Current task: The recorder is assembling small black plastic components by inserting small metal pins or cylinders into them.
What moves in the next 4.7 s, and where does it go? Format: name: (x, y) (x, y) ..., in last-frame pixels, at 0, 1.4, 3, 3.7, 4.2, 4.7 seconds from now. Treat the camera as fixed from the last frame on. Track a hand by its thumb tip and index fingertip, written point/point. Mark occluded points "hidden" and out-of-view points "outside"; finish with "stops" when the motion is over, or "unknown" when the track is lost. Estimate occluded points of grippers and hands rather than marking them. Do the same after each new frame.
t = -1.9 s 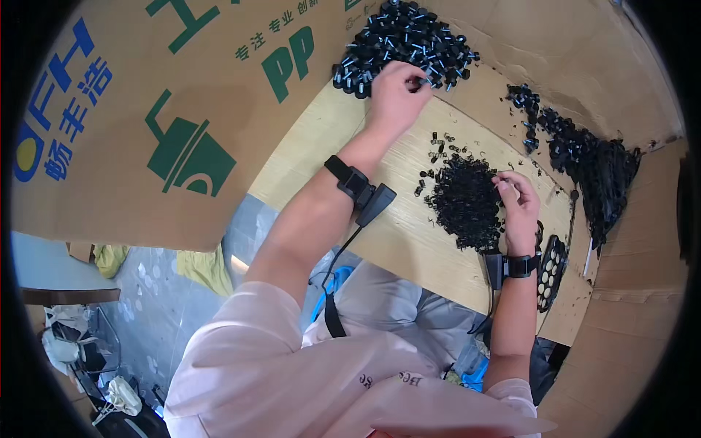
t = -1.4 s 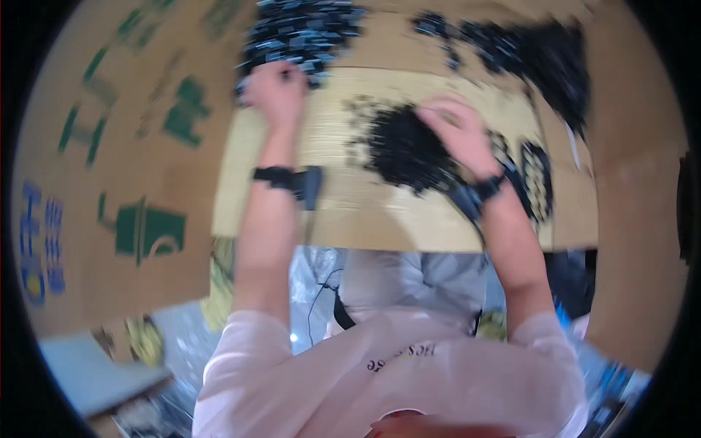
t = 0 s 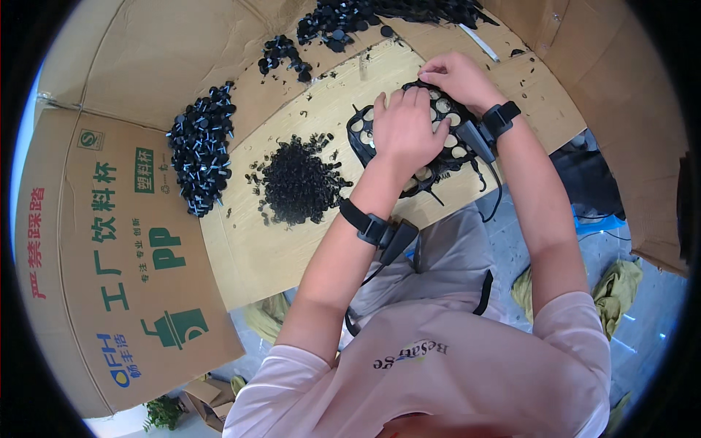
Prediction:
black rubber foot with metal bolt: hidden (384, 45) (274, 168) (273, 171) (265, 162) (269, 174)
left hand: (445, 120)/(422, 89) (389, 111)/(382, 90) (278, 177)/(270, 159) (272, 182)/(265, 168) (269, 174)/(256, 159) (274, 185)/(261, 168)
right hand: (425, 77)/(424, 75) (398, 42)/(391, 36) (284, 166)/(282, 159) (276, 158)/(278, 165) (277, 160)/(280, 166) (285, 142)/(284, 146)

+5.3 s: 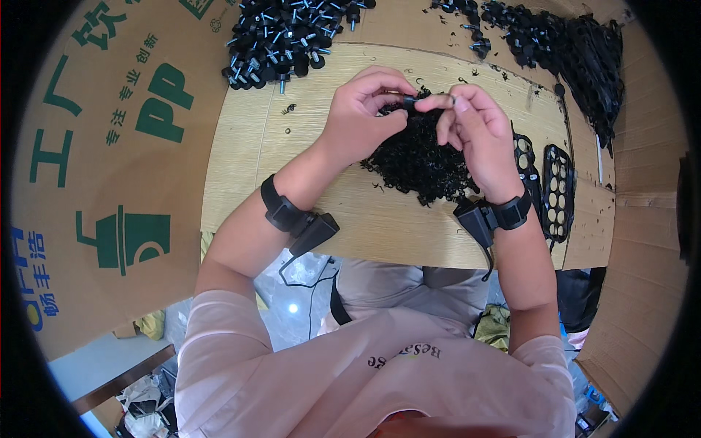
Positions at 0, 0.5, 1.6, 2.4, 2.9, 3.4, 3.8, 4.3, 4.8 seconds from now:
black rubber foot with metal bolt: (406, 101) (413, 113) (388, 95) (447, 140) (441, 130) (422, 99) (431, 104) (305, 21) hidden
left hand: (403, 115)/(412, 85) (402, 125)/(414, 106) (385, 108)/(387, 92) (450, 172)/(458, 121) (431, 139)/(437, 124) (415, 112)/(408, 87) (428, 121)/(425, 98) (299, 29)/(291, 17) (294, 53)/(279, 42)
right hand: (456, 98)/(444, 101) (443, 103)/(440, 101) (537, 80)/(532, 75) (536, 93)/(530, 91) (546, 90)/(541, 86) (431, 117)/(431, 107) (443, 117)/(439, 110) (458, 103)/(459, 103) (431, 131)/(434, 122)

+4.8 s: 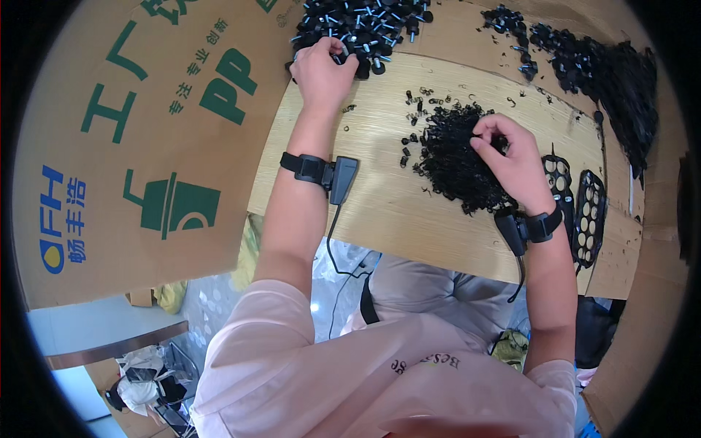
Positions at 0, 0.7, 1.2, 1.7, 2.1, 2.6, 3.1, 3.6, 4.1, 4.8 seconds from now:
black rubber foot with metal bolt: hidden (569, 185) (557, 188) (592, 169) (493, 111) (494, 119) (493, 135) (488, 127) (493, 128) (492, 132)
left hand: (353, 57)/(339, 45) (398, 61)/(392, 38) (545, 236)/(555, 220) (569, 186)/(574, 163) (487, 117)/(489, 97) (484, 130)/(495, 110) (489, 139)/(498, 125) (480, 134)/(496, 120) (486, 119)/(488, 102) (484, 117)/(489, 106)
right hand: (477, 144)/(481, 136) (572, 159)/(572, 152) (564, 192)/(560, 183) (599, 170)/(597, 159) (500, 124)/(497, 107) (504, 132)/(502, 115) (503, 135)/(502, 129) (503, 136)/(494, 135) (498, 135)/(492, 119) (494, 134)/(492, 135)

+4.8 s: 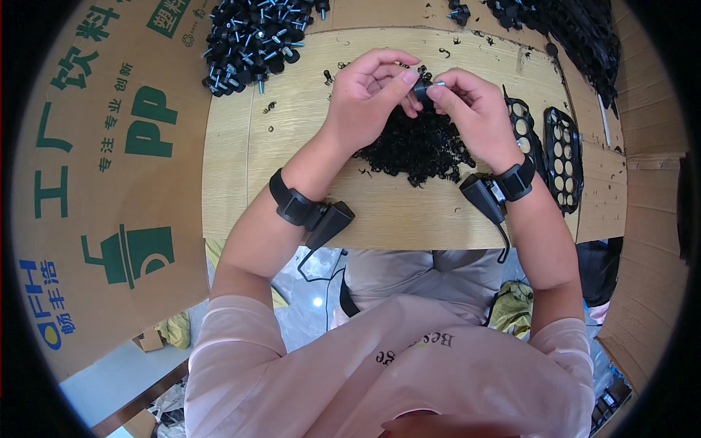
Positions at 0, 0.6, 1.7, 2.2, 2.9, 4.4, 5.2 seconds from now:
black rubber foot with metal bolt: (425, 91) (424, 88) (413, 62) (421, 78) (239, 55) hidden hidden
black rubber foot with metal bolt: hidden hidden hidden hidden hidden (524, 144) (417, 66)
left hand: (411, 77)/(416, 63) (411, 97)/(421, 80) (405, 72)/(406, 46) (418, 91)/(418, 72) (249, 54)/(238, 49) (516, 205)/(520, 166) (414, 62)/(420, 57)
right hand: (428, 92)/(428, 94) (450, 87)/(444, 90) (553, 62)/(545, 49) (435, 85)/(428, 85) (433, 116)/(430, 111) (523, 129)/(517, 126) (442, 78)/(435, 58)

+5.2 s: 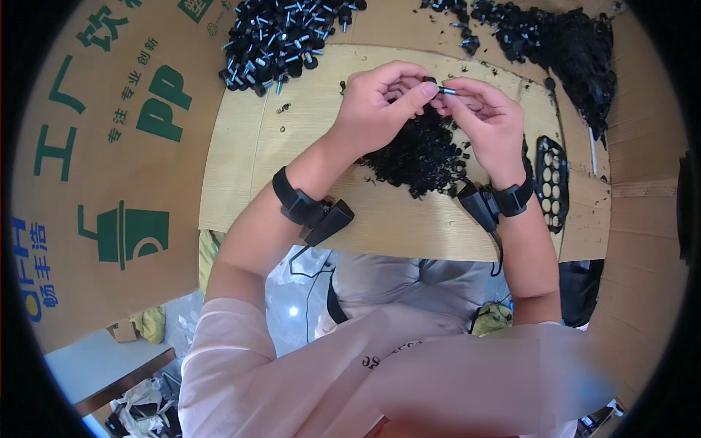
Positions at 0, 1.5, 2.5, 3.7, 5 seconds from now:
black rubber foot with metal bolt: (435, 88) (432, 110) (423, 87) (432, 100) hidden
left hand: (428, 84)/(432, 80) (417, 112)/(435, 99) (417, 101)/(417, 78) (424, 115)/(427, 89) (276, 48)/(265, 36)
right hand: (450, 100)/(445, 82) (443, 110)/(441, 101) (516, 95)/(517, 88) (441, 101)/(442, 110) (416, 139)/(391, 102)

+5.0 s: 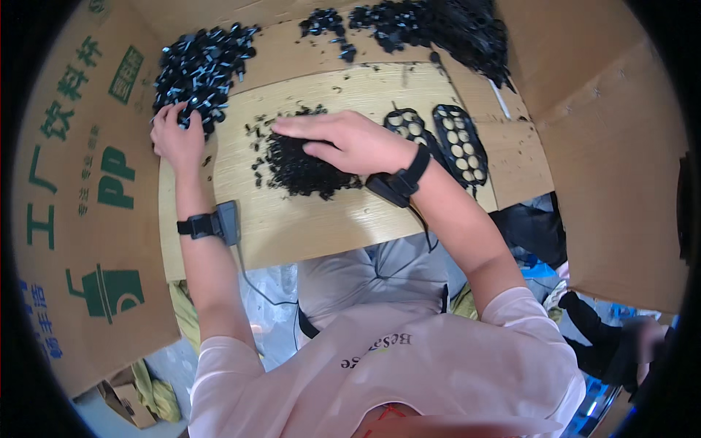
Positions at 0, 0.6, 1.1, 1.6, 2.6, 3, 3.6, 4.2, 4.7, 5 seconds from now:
black rubber sheet with round holes: (460, 145) (455, 133) outside hidden hidden hidden hidden hidden hidden hidden
black rubber sheet with round holes: (414, 137) (414, 137) outside hidden hidden hidden hidden hidden hidden hidden
heap of black rubber scrap sheets: (471, 33) (471, 33) (471, 33) (472, 10) (477, 5) (474, 7) outside stops
handful of black rubber feet with bolts: hidden hidden hidden (419, 17) (419, 17) (419, 17) (419, 17) (397, 16) (397, 16) (397, 23)
left hand: (194, 112)/(184, 103) (221, 107)/(212, 96) (230, 110)/(224, 98) (256, 124)/(256, 107) (268, 135)/(268, 117) (268, 137)/(267, 118) (274, 138)/(276, 118) (276, 139)/(279, 121) (280, 135)/(282, 120) (280, 134)/(282, 121)
right hand: (309, 152)/(278, 130) (434, 169)/(441, 135) (513, 14)/outside (457, 39)/(446, 15) (458, 26)/(443, 8) (453, 17)/(462, 18) (437, 18)/(430, 13) (386, 26)/(390, 11) (388, 29)/(389, 14) (391, 33)/(392, 21)

